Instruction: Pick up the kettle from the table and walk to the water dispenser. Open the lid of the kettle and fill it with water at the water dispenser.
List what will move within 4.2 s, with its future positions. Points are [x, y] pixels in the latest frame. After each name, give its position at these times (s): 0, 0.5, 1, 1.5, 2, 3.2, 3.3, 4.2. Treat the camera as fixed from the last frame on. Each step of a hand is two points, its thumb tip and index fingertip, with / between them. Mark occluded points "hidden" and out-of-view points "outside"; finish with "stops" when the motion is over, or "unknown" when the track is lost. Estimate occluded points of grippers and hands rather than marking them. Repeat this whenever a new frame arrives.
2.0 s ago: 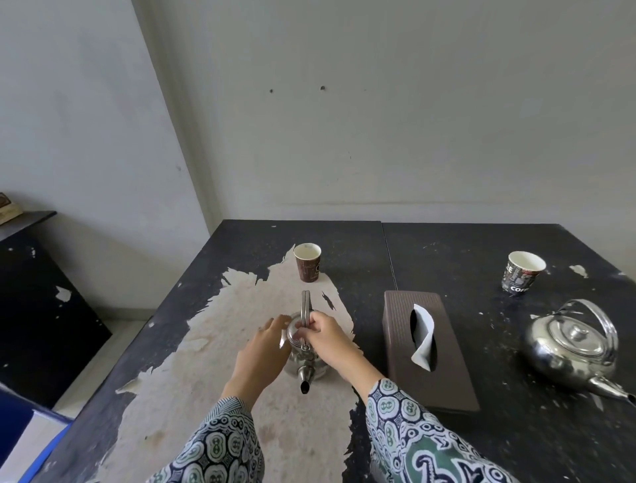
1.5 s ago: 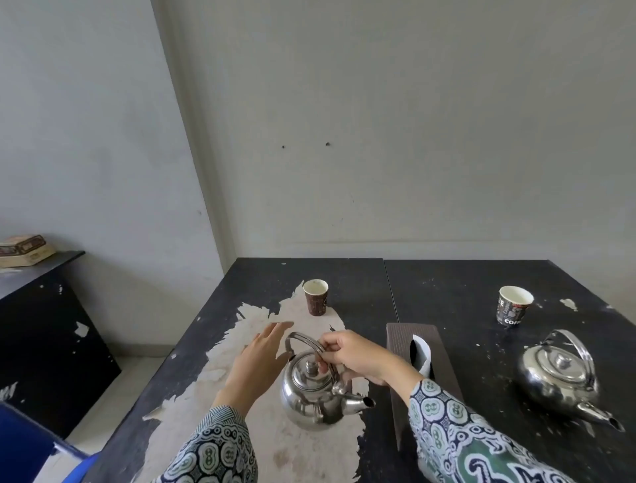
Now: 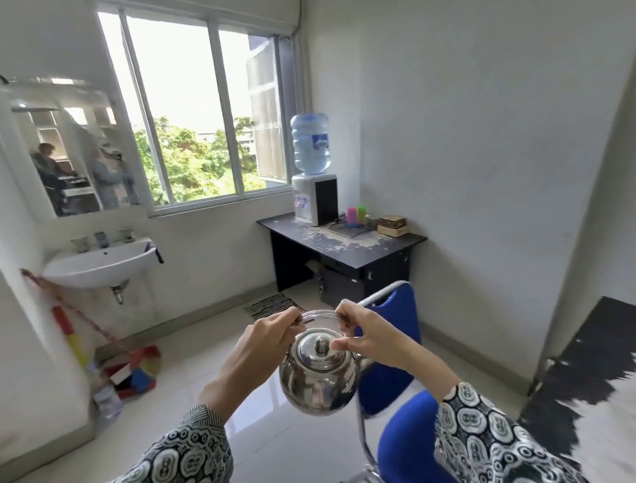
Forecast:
stainless steel kettle: [319, 373] [271, 311] [268, 253] [269, 225] [282, 217] [289, 216] stops
round steel kettle lid: [320, 349] [272, 297] [268, 244] [270, 218] [282, 212] [290, 212] stops
left hand: [299, 325]/[294, 333] [258, 287]/[256, 288] [261, 239]/[259, 240] [267, 214]/[266, 215] [279, 210]/[280, 211] [284, 216]/[285, 216] [283, 216]/[285, 216] [291, 215]/[291, 221]
right hand: [328, 344]/[344, 330] [277, 292]/[285, 286] [274, 243]/[278, 238] [275, 217]/[276, 214] [284, 210]/[286, 209] [290, 215]/[289, 213] stops

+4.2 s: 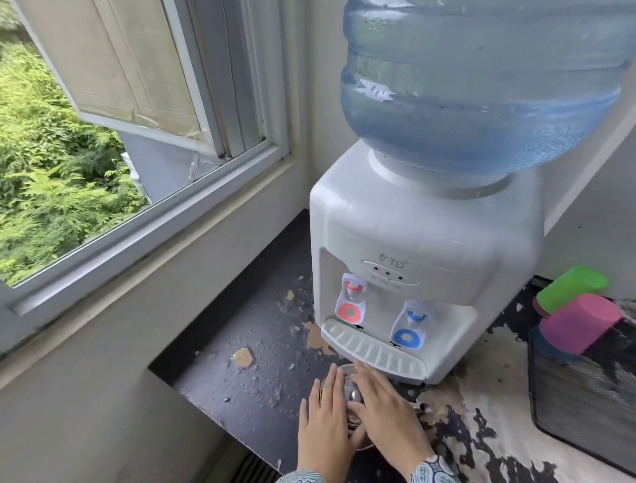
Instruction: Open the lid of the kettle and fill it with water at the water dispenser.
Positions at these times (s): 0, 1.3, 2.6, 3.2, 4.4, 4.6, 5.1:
stainless steel kettle: [354, 406] [360, 408] [358, 407] [367, 374] [341, 333] [340, 333] [337, 329]
round steel kettle lid: [355, 391] [467, 408] [466, 441] stops
red dispenser tap lever: [350, 310] [350, 310] [350, 310] [350, 310] [350, 309] [347, 314] [340, 299]
left hand: [376, 428]/[350, 405] [371, 450]/[344, 386] [375, 459]/[331, 381] [378, 414]/[350, 343] [362, 358]/[327, 298] stops
right hand: [338, 418]/[347, 379] [476, 407]/[473, 406] [379, 402]/[389, 376] [394, 365]/[398, 370] [355, 310]/[359, 314] [354, 315]/[365, 331] [356, 302]/[350, 328]

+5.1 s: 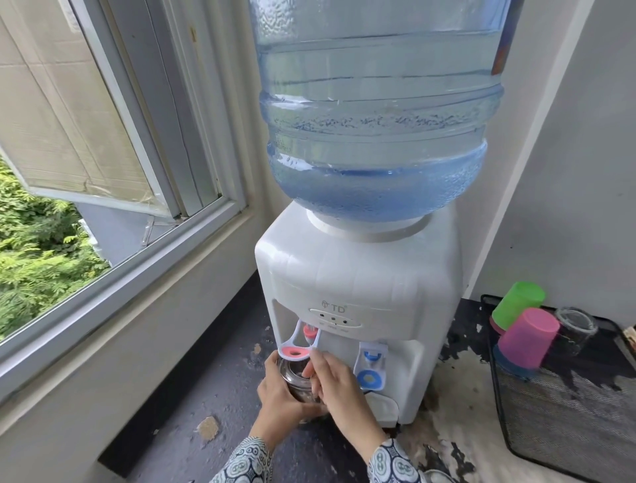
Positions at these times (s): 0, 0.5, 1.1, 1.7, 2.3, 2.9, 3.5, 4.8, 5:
red dispenser tap lever: [295, 350] [295, 350] [295, 350] [295, 350] [295, 350] [295, 349] [294, 351] [310, 364] [311, 357]
right hand: [309, 351]/[306, 379] [319, 389]/[315, 383] [324, 391]/[316, 384] [329, 395]/[316, 380] [330, 398]/[315, 377] [314, 343]/[308, 367] [301, 344]/[306, 370] [316, 367]/[323, 375] [317, 363]/[320, 374]

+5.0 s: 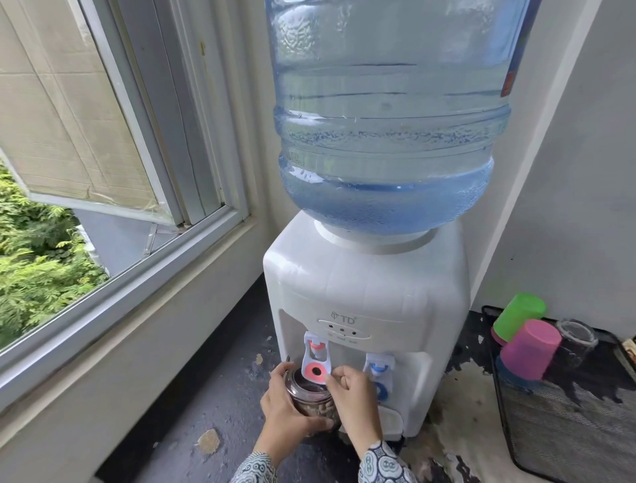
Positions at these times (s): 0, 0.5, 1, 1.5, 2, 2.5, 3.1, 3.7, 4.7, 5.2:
stainless steel kettle: [311, 396] [313, 410] [316, 449] [321, 474] [320, 476] outside outside outside outside outside
round steel kettle lid: outside outside outside outside [437, 478] [311, 452] [314, 460] [316, 461] outside outside
left hand: [333, 425]/[296, 366] [337, 452]/[301, 386] outside/[303, 429] outside/[305, 450] outside/[299, 446] outside/[289, 442] outside/[297, 440] outside/[303, 452] [310, 477]/outside outside
right hand: [323, 375]/[325, 385] [344, 411]/[357, 402] [368, 455]/[366, 456] outside/[412, 481] outside/[444, 476] [309, 453]/[315, 436] [313, 465]/[315, 436] [314, 470]/[319, 452] outside outside

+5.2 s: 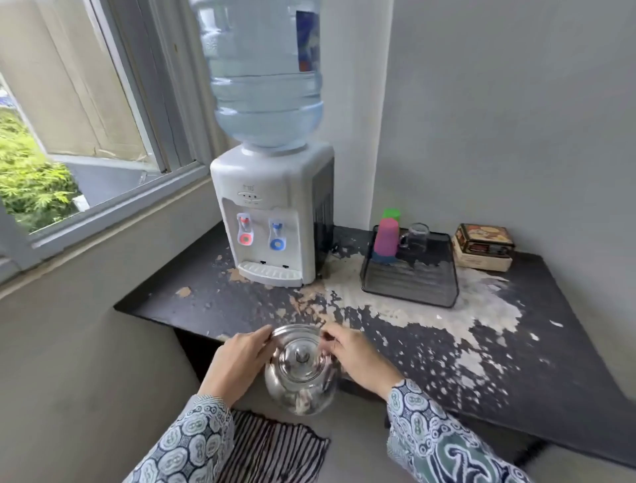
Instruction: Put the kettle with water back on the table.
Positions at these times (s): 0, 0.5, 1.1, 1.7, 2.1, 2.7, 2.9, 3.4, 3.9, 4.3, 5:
stainless steel kettle: [301, 372] outside hidden hidden hidden hidden hidden hidden hidden hidden hidden
round steel kettle lid: [301, 358] outside hidden hidden hidden hidden hidden hidden hidden hidden hidden
left hand: [281, 338]/[269, 343] outside unknown
right hand: [318, 340]/[322, 346] outside unknown

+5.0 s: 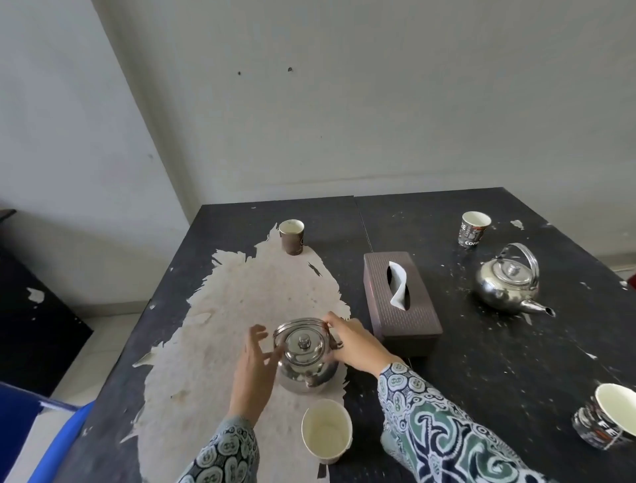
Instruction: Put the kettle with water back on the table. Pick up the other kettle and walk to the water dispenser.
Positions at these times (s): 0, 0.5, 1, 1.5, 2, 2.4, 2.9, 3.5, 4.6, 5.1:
stainless steel kettle: [305, 358] [303, 321] [297, 292] stops
stainless steel kettle: [507, 284] [507, 284] [507, 284] [507, 284] [507, 284] [507, 284] [509, 283] [503, 296] outside outside
round steel kettle lid: [305, 344] [303, 310] [296, 285] stops
left hand: [286, 346]/[269, 329] [294, 337]/[275, 315] [297, 328]/[288, 284] [288, 312]/[289, 286] [365, 261]/[374, 248] [475, 281]/[477, 268] [441, 308]/[423, 278] [453, 300]/[432, 266] outside unknown
right hand: [322, 355]/[321, 328] [306, 331]/[318, 298] [298, 309]/[313, 279] [314, 342]/[312, 334] [474, 296]/[463, 301] [567, 287]/[558, 286] [529, 265]/[526, 256] [526, 272]/[524, 273] outside unknown

